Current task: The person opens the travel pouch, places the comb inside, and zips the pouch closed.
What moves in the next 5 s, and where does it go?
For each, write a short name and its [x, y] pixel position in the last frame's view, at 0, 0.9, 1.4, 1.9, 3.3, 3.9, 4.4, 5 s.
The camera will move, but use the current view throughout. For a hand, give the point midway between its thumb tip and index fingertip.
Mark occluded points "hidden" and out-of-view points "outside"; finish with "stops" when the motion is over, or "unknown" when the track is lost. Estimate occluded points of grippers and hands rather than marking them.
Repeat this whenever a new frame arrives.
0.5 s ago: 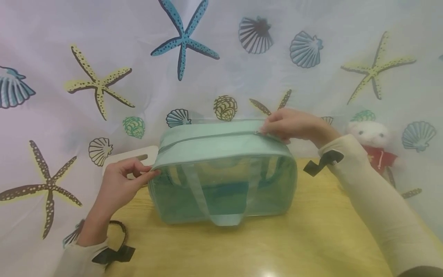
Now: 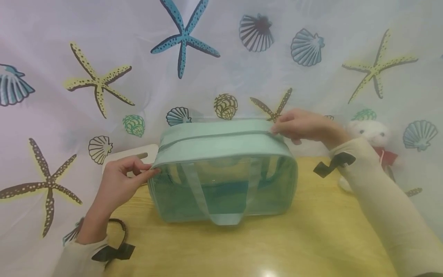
right hand: [260, 135] [275, 141] [282, 145] [284, 150] [284, 166] [276, 174] [273, 169] [269, 161]

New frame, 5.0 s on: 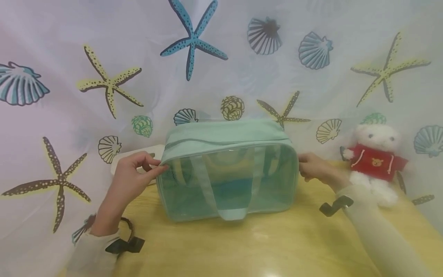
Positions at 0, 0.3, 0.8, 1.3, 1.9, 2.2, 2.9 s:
left hand: [158, 165] [159, 161] [203, 185] [219, 207] [222, 216] [222, 216] unknown
right hand: [276, 163] [283, 151] [285, 164] [279, 204] [278, 213] [278, 215] unknown

